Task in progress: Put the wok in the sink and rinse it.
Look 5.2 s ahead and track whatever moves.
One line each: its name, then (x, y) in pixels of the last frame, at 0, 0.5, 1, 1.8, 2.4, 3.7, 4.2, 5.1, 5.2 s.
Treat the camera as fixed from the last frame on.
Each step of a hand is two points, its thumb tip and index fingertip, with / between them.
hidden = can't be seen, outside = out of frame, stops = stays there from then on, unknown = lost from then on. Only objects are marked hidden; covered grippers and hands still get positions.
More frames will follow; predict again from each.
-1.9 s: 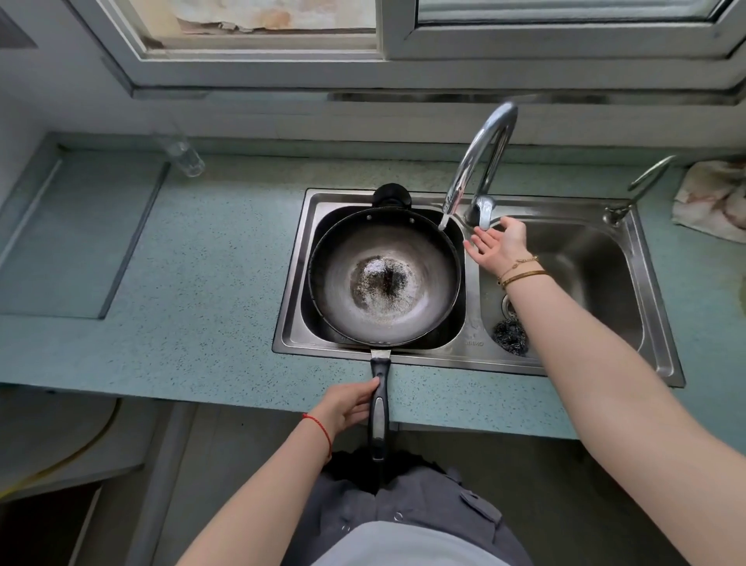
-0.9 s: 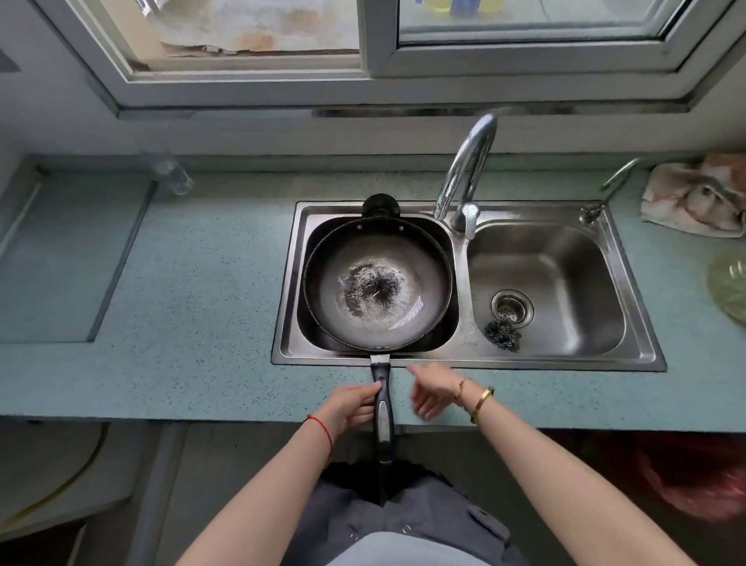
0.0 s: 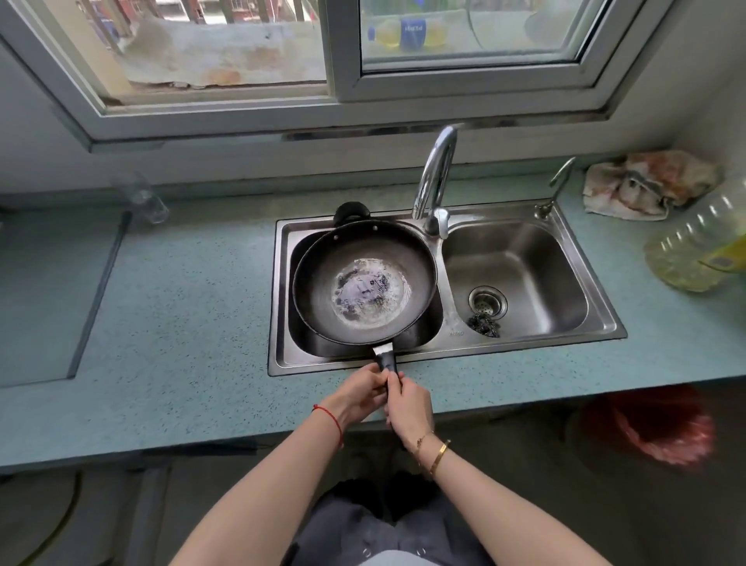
black wok with long handle: (365, 284) (324, 280) (329, 290) (313, 269) (328, 264) (360, 275) (367, 277) stops
left hand: (390, 377)/(393, 369) (390, 376)/(390, 366) (375, 373)/(373, 370) (367, 359)/(374, 357) (358, 356)/(356, 366) (369, 365)/(370, 366) (380, 366)/(377, 364) stops
right hand: (391, 370)/(385, 391) (392, 373)/(392, 396) (378, 370)/(373, 406) (366, 354)/(373, 391) (355, 353)/(357, 391) (443, 297)/(430, 309) (470, 232)/(459, 243) (460, 213)/(446, 229) (457, 214)/(440, 229)

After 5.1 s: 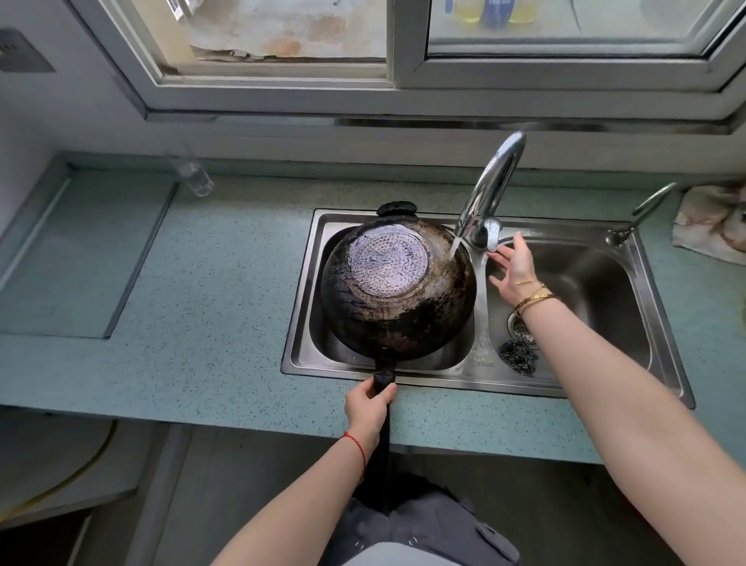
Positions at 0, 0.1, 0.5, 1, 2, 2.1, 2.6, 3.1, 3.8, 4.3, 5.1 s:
black wok with long handle: (397, 288) (397, 288) (398, 287) (395, 286) (377, 281) (372, 281) (356, 279) (330, 179) (336, 144) (330, 161) (334, 210)
left hand: (393, 386)/(389, 382) (392, 385)/(388, 381) (389, 385)/(386, 380) (388, 387)/(388, 385) (376, 383)/(382, 392) (373, 383)/(379, 394) (349, 380)/(362, 385) (319, 338)/(346, 333) (309, 327)/(341, 325) (308, 332)/(339, 328) (344, 343)/(372, 356)
right hand: (513, 233)/(494, 247) (510, 234)/(487, 245) (506, 239)/(490, 249) (506, 250)/(490, 252) (362, 417)/(360, 428) (359, 405)/(358, 420) (336, 401)/(335, 414) (308, 355)/(300, 371) (296, 341)/(284, 369) (292, 344)/(282, 368) (336, 370)/(326, 396)

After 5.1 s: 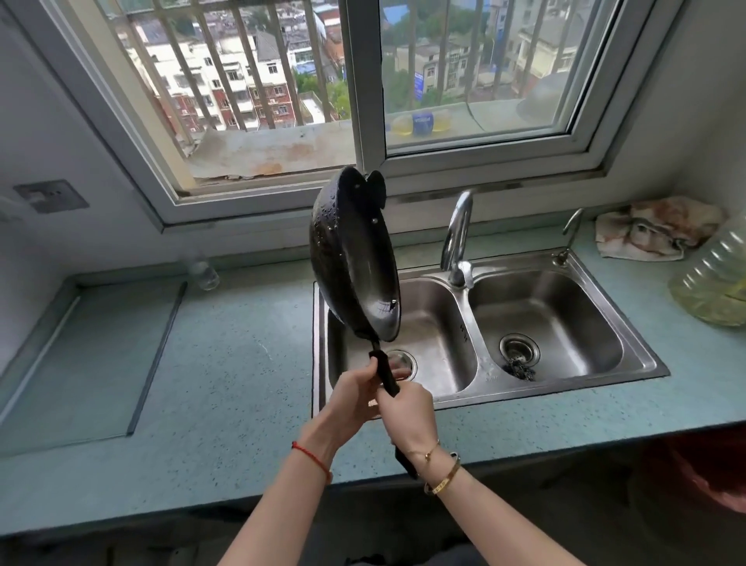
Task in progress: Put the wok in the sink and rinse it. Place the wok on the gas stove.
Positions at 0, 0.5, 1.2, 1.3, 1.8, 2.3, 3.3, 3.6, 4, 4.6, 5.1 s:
black wok with long handle: (356, 256) (375, 304) (322, 418) (301, 467) outside hidden hidden hidden hidden hidden hidden
left hand: (381, 359)/(405, 368) (444, 395)/(448, 394) (424, 487)/(422, 463) (418, 522)/(416, 497) outside unknown
right hand: (378, 386)/(376, 406) (435, 410)/(438, 425) (442, 537)/(455, 546) outside outside unknown

